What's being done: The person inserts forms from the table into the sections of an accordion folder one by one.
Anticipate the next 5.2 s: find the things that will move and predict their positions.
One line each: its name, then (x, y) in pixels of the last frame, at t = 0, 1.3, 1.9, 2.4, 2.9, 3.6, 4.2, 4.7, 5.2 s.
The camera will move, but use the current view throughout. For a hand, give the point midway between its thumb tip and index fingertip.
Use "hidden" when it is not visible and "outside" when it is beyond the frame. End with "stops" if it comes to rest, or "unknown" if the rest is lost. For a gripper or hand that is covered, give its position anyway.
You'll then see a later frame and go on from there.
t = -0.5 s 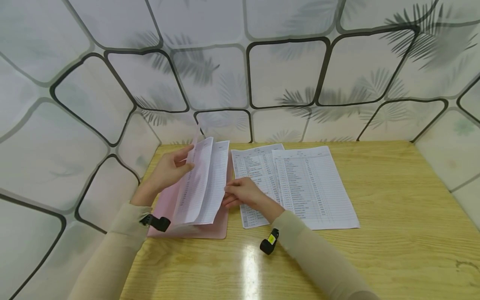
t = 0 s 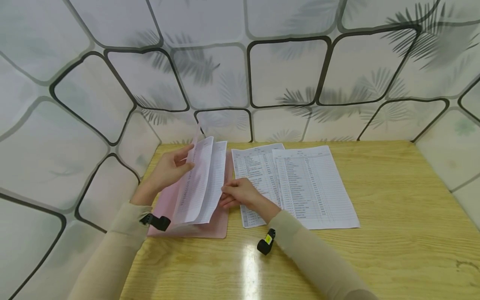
right hand: (221, 190) (218, 191) (216, 191) (215, 190) (214, 190) (229, 182) (252, 176) (272, 170) (296, 168)

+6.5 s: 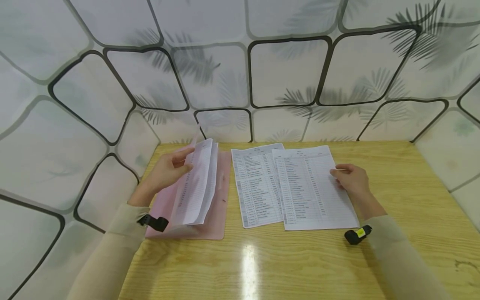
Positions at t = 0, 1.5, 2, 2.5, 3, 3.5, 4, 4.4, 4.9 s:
white printed form: (312, 187) (309, 187) (311, 189) (309, 188) (305, 191) (301, 187) (291, 184) (279, 184) (268, 186)
right hand: (333, 169) (338, 171) (335, 172) (334, 173) (331, 178) (327, 177) (316, 174) (303, 174) (292, 174)

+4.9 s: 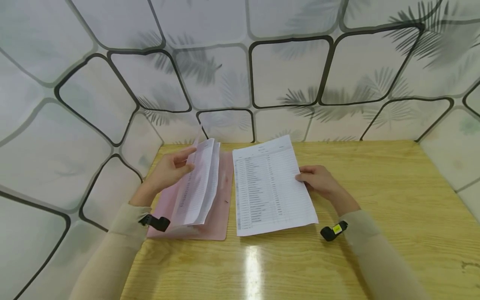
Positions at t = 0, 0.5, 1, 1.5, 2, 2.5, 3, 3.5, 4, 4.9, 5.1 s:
white printed form: (270, 186) (263, 187) (257, 188) (250, 185) (244, 180) (237, 181) (235, 181) (232, 184) (229, 186) stops
right hand: (294, 174) (288, 172) (282, 171) (275, 170) (273, 168) (268, 169) (266, 170) (261, 172) (256, 173) (249, 177) (248, 178)

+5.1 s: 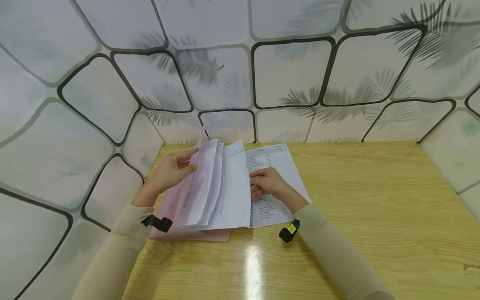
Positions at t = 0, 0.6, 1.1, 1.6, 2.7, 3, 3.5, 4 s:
white printed form: (227, 187) (226, 187) (224, 187) (222, 189) (217, 190) stops
right hand: (249, 178) (243, 180) (235, 183) (230, 186) (225, 188) (231, 185) (248, 177) (274, 167)

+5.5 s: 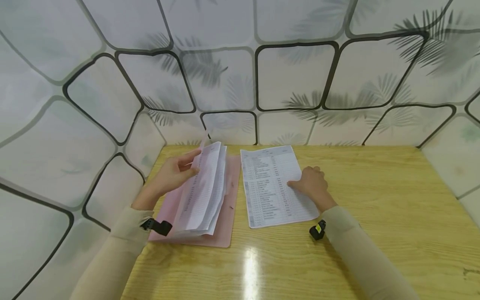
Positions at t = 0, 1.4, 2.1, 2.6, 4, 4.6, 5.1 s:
white printed form: (276, 186) (275, 188) (271, 182) (269, 183) (256, 185) stops
right hand: (296, 181) (298, 177) (297, 178) (294, 177) (279, 177) (281, 172) (281, 173)

